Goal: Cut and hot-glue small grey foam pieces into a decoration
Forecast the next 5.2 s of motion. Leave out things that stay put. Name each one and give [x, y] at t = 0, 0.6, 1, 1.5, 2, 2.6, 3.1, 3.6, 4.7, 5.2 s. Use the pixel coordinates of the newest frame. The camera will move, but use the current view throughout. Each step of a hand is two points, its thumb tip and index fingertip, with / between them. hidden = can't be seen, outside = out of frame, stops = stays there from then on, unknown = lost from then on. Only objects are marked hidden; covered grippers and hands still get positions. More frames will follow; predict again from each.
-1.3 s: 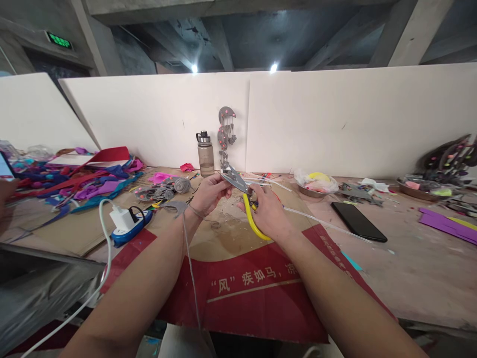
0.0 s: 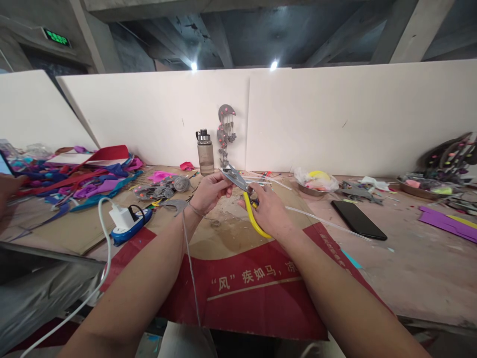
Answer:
scissors with yellow and red handles: [249, 195] [248, 196] [257, 191] [248, 197] [248, 198] [248, 197] [252, 195] [266, 185] [269, 188] [261, 189]
small grey foam piece: [228, 181] [229, 179] [230, 177] [226, 177] [227, 179] [229, 179] [232, 179] [241, 189] [241, 186] [236, 183]
left hand: [235, 181]/[233, 184] [233, 180]/[230, 183] [233, 180]/[230, 183] [229, 179]/[226, 180] [234, 181]/[230, 184] [233, 182]/[229, 183] [234, 180]/[229, 184] [241, 188]/[237, 191] stops
right hand: [241, 200]/[247, 191] [239, 201]/[244, 192] [246, 193]/[249, 191] [241, 201]/[243, 196] [240, 201]/[243, 194] [242, 202]/[245, 194] [242, 197]/[245, 191] [249, 190]/[257, 181] [252, 191]/[262, 183] [246, 192]/[254, 185]

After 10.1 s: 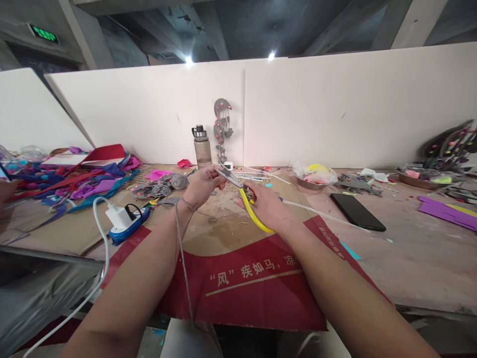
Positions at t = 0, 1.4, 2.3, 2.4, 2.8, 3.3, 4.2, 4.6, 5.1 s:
scissors with yellow and red handles: [245, 193] [256, 185] [247, 190] stops
left hand: [228, 178]/[224, 177] [229, 176]/[225, 177] [230, 177]/[227, 180] [230, 178]/[227, 181] [228, 181]/[228, 183] [233, 179]/[229, 185] [235, 181]/[233, 185] [235, 181]/[232, 186] [233, 182]/[230, 182]
right hand: [236, 200]/[241, 190] [243, 186]/[248, 179] [238, 197]/[245, 185] [238, 197]/[245, 185] [238, 197]/[245, 186] [238, 197]/[244, 187] stops

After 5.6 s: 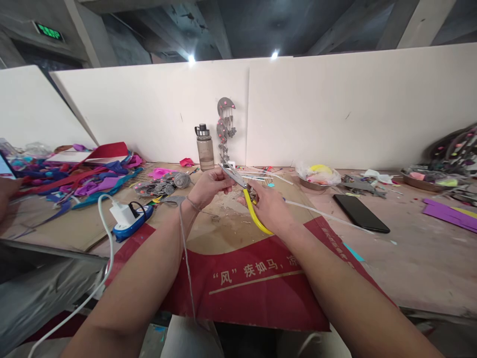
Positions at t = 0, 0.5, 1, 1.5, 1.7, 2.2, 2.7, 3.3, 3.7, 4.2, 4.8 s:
scissors with yellow and red handles: [249, 192] [249, 191] [249, 192] [248, 192] [248, 192] [248, 191] [249, 191] [256, 189] [258, 185] [265, 181] [263, 183]
small grey foam piece: [227, 175] [227, 175] [228, 176] [229, 176] [229, 176] [230, 176] [230, 175] [235, 177] [233, 174] [245, 184] [244, 180]
left hand: [237, 181]/[233, 181] [237, 179]/[234, 179] [237, 179]/[233, 181] [238, 179]/[235, 181] [237, 179]/[235, 182] [238, 178]/[234, 180] [239, 178]/[233, 181] [237, 174]/[233, 178] [237, 176]/[232, 179] [250, 192]/[246, 190] [243, 181]/[238, 185]
right hand: [241, 197]/[246, 188] [240, 197]/[247, 187] [240, 197]/[247, 187] [241, 196]/[246, 188] [241, 196]/[247, 188] [240, 197]/[245, 188] [239, 196]/[246, 188] [245, 189]/[248, 188] [248, 186]/[251, 182] [248, 187]/[257, 180] [253, 186]/[258, 180]

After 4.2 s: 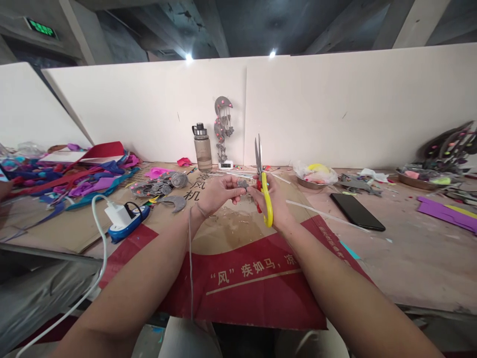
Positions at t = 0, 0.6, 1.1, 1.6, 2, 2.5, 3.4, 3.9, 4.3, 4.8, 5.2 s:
scissors with yellow and red handles: [263, 181] [261, 182] [252, 188] [252, 188] [252, 188] [252, 189] [264, 178] [253, 185] [250, 187] [265, 179] [262, 180]
small grey foam piece: [243, 184] [241, 179] [231, 175] [233, 175] [233, 176] [234, 176] [246, 185] [229, 175] [228, 175] [242, 186] [245, 188]
left hand: [247, 192]/[244, 189] [241, 180]/[236, 185] [235, 174]/[232, 180] [234, 174]/[230, 178] [236, 175]/[232, 177] [234, 175]/[232, 177] [246, 183]/[243, 186] [233, 173]/[227, 176] [234, 175]/[229, 178] [245, 186]/[237, 193] [248, 191]/[242, 196]
right hand: [246, 187]/[255, 179] [251, 185]/[255, 180] [256, 195]/[253, 186] [255, 195]/[253, 187] [254, 196]/[252, 187] [254, 195]/[252, 186] [249, 184]/[257, 174] [247, 189]/[250, 181] [248, 193]/[250, 185] [250, 186]/[258, 176] [249, 190]/[255, 178]

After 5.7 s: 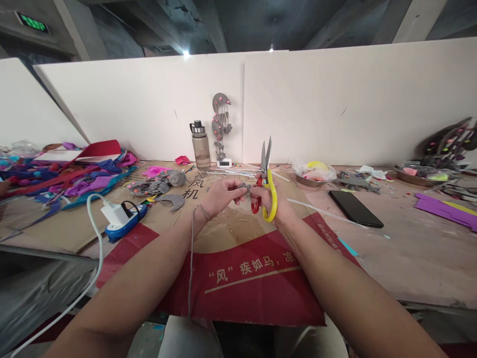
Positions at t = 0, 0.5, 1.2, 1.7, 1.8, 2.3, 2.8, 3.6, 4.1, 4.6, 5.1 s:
scissors with yellow and red handles: [265, 181] [265, 179] [263, 177] [261, 178] [263, 177] [251, 186] [251, 185] [252, 185] [258, 180] [252, 182] [265, 175]
small grey foam piece: [247, 188] [238, 179] [243, 184] [245, 186] [245, 185] [230, 177] [231, 176] [232, 176] [232, 177] [234, 175] [242, 182]
left hand: [250, 190]/[243, 196] [242, 179]/[237, 184] [248, 187]/[242, 193] [249, 190]/[243, 195] [248, 188]/[240, 195] [236, 175]/[231, 180] [235, 176]/[229, 180] [235, 176]/[229, 179] [236, 177]/[230, 180] [238, 177]/[232, 181] [245, 183]/[240, 186]

